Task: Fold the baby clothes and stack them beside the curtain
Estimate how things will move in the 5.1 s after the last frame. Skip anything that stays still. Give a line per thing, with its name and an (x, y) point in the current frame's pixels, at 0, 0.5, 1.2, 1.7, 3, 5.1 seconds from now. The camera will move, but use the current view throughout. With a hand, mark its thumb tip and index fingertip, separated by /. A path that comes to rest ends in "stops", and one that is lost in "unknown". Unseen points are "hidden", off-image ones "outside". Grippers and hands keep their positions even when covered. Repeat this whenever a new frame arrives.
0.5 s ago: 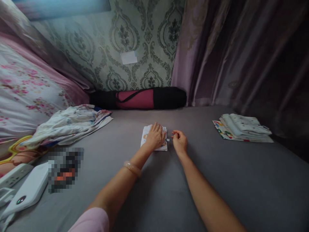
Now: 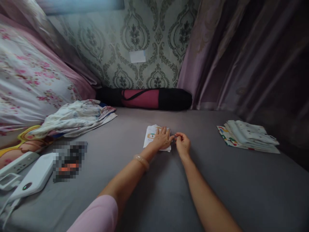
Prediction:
left hand: (173, 137)/(170, 130) (159, 134)/(155, 127) (142, 136)/(143, 131) (150, 134)/(150, 131) (153, 136)/(150, 134) (154, 135)/(154, 134)
right hand: (179, 136)/(176, 134) (178, 137)/(175, 134) (161, 136)/(158, 131) (150, 136)/(152, 128) (166, 136)/(168, 135) unknown

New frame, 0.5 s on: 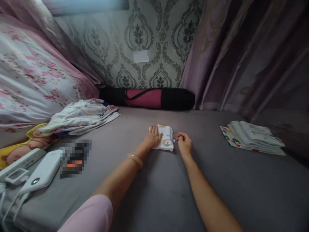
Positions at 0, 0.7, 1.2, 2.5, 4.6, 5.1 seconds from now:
left hand: (162, 134)/(157, 127) (145, 135)/(145, 130) (152, 134)/(153, 131) (155, 136)/(153, 134) stops
right hand: (181, 137)/(178, 134) (163, 136)/(161, 131) (153, 136)/(155, 128) (169, 137)/(171, 136) unknown

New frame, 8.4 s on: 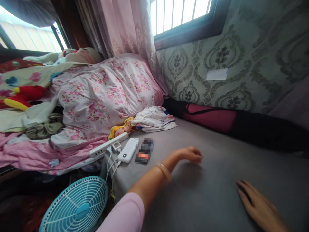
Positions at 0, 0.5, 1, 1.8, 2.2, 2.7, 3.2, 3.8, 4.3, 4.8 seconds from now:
white baby shirt with blue trim: hidden (150, 116) (150, 116) (212, 142) (244, 159) (250, 163) (260, 209) stops
left hand: (204, 151)/(204, 150) (146, 121)/(147, 119) (154, 120)/(151, 119) (211, 117)/(206, 115) (261, 142)/(245, 139) (247, 138)/(238, 139) (222, 153)/(213, 159) (226, 165)/(224, 161) (232, 166)/(229, 165) (232, 171)/(230, 170)
right hand: (240, 191)/(236, 184) (240, 193)/(236, 184) (242, 194)/(237, 184) (245, 196)/(236, 181) (230, 203)/(223, 177) (294, 197)/(280, 186) outside/(306, 200) (306, 202)/(295, 194) (304, 202)/(291, 194) (307, 203)/(293, 195)

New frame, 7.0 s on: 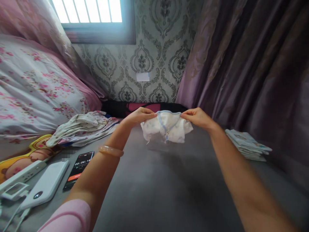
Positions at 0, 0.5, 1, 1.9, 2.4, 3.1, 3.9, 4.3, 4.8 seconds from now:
white baby shirt with blue trim: (167, 129) (168, 133) (168, 133) (176, 179) (166, 184) (164, 166) (164, 162) stops
left hand: (158, 114)/(156, 118) (155, 108)/(153, 111) (154, 108)/(153, 110) (143, 116)/(141, 117) (152, 146)/(149, 149) (153, 138)/(150, 140) (157, 148)/(155, 141) (157, 146)/(158, 141) (176, 147)/(178, 144)
right hand: (180, 116)/(179, 118) (183, 112)/(182, 114) (184, 110)/(183, 111) (211, 124)/(203, 122) (177, 148)/(176, 151) (173, 141)/(175, 143) (168, 148)/(169, 142) (195, 141)/(194, 146) (196, 154)/(199, 155)

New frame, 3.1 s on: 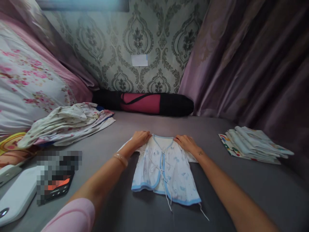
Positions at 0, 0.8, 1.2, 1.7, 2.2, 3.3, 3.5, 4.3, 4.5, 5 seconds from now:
white baby shirt with blue trim: (163, 168) (163, 163) (163, 163) (163, 162) (162, 162) (163, 162) stops
left hand: (152, 135)/(148, 137) (156, 147)/(154, 139) (156, 145)/(157, 138) (178, 146)/(180, 142) (183, 147)/(180, 140) (187, 150)/(180, 140) (186, 144)/(182, 137) (125, 151)/(123, 150) (117, 143)/(121, 136) (114, 139)/(119, 136)
right hand: (175, 139)/(177, 142) (169, 147)/(170, 139) (201, 140)/(199, 145) (201, 155)/(204, 156) (205, 145)/(207, 144) (216, 147)/(217, 147) (214, 147)/(215, 147) (149, 140)/(146, 137) (147, 142)/(148, 136) (143, 143)/(145, 136)

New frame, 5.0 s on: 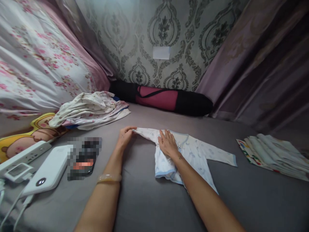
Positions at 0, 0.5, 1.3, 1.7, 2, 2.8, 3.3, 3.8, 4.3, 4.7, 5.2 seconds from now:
left hand: (132, 130)/(136, 128) (133, 133)/(137, 130) (132, 130)/(133, 126) (134, 131)/(136, 128) (133, 130)/(135, 128) (159, 174)/(152, 175) (156, 173)/(155, 176) (150, 174)/(155, 163) (179, 183)/(177, 181) (171, 172)/(168, 174) (180, 172)/(180, 171)
right hand: (159, 138)/(161, 131) (159, 138)/(166, 132) (173, 131)/(172, 130) (164, 134)/(165, 131) (159, 136)/(165, 130) (194, 166)/(194, 171) (215, 196)/(207, 179) (218, 195)/(209, 181) (194, 189)/(190, 192) (186, 180)/(186, 179) (191, 166)/(192, 170)

